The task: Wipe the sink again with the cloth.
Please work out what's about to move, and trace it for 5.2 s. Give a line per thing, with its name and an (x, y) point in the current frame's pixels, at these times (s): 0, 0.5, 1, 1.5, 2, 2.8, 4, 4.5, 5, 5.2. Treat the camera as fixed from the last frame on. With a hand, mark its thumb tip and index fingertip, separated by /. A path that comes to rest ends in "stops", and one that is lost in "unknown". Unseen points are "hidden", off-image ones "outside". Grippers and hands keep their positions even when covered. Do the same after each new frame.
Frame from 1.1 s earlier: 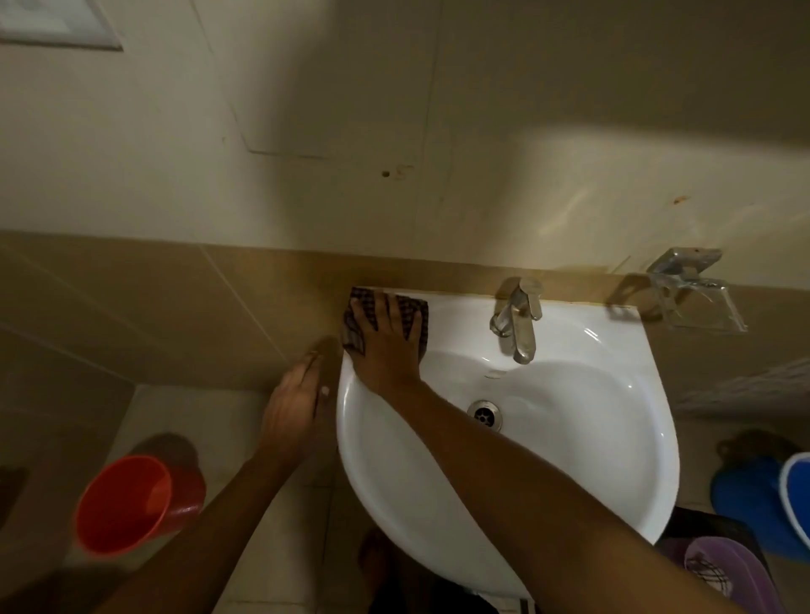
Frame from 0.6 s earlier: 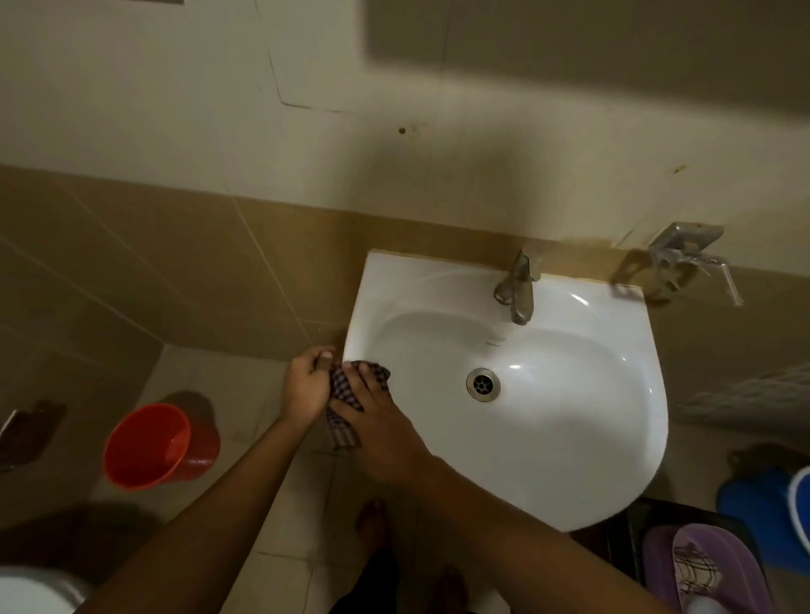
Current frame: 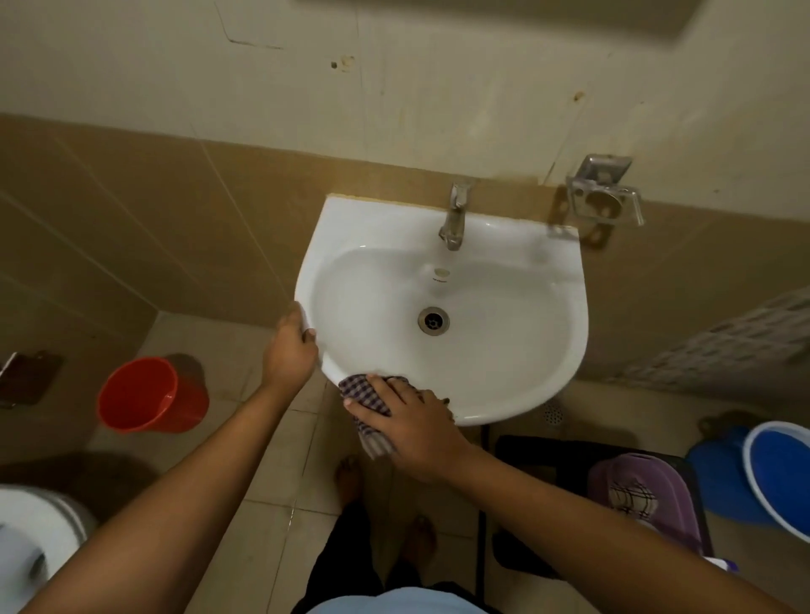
dark checkered cloth: (377, 409) (424, 412) (556, 367) (561, 304) (536, 321) (384, 337) (381, 276) (376, 339) (470, 348) (419, 357)
left hand: (307, 334)/(308, 319) (310, 357)/(320, 323) (313, 358)/(320, 339) (311, 332)/(315, 308) (326, 304)/(324, 269) (321, 302)/(323, 267) (310, 284)/(318, 258) (301, 293)/(316, 259) (307, 299)/(318, 264) (336, 301)/(343, 266)
right hand: (383, 440)/(350, 394) (422, 438)/(407, 391) (525, 386)/(529, 362) (551, 334)/(546, 297) (517, 347)/(509, 319) (387, 315)/(369, 331) (375, 241)/(391, 272) (360, 357)/(368, 332) (444, 359)/(448, 341) (418, 344)/(417, 365)

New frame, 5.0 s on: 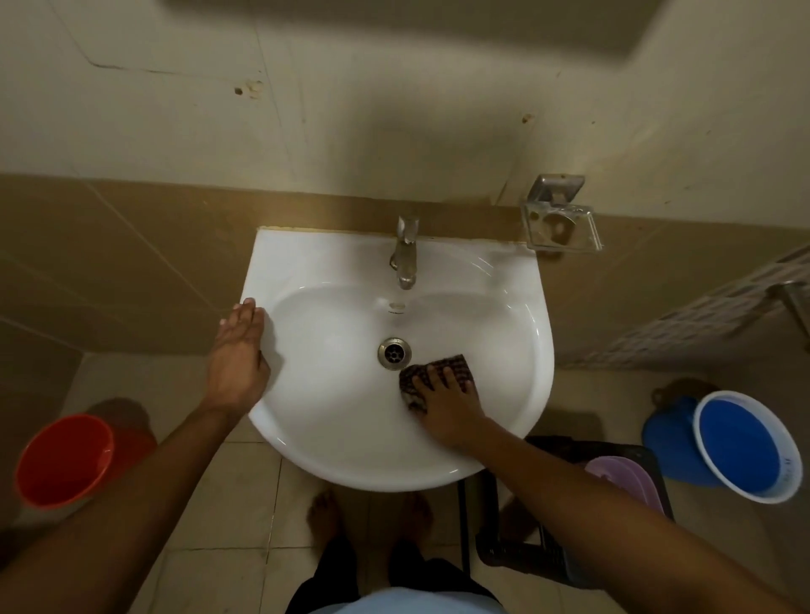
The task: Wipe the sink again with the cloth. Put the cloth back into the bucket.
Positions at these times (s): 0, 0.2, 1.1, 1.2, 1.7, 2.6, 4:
dark checkered cloth: (435, 382) (382, 408) (358, 338) (353, 327) (382, 380) (797, 496) (653, 494)
left hand: (247, 356)/(255, 312) (281, 356)/(284, 314) (339, 307)/(342, 305) (329, 298)/(340, 287) (372, 326)/(393, 343) (756, 473)/outside (634, 469)/(639, 471)
right hand: (409, 401)/(412, 375) (378, 397)/(380, 413) (436, 277)/(369, 308) (418, 295)/(358, 302) (404, 389)/(395, 334) (809, 528)/outside (659, 496)/(656, 499)

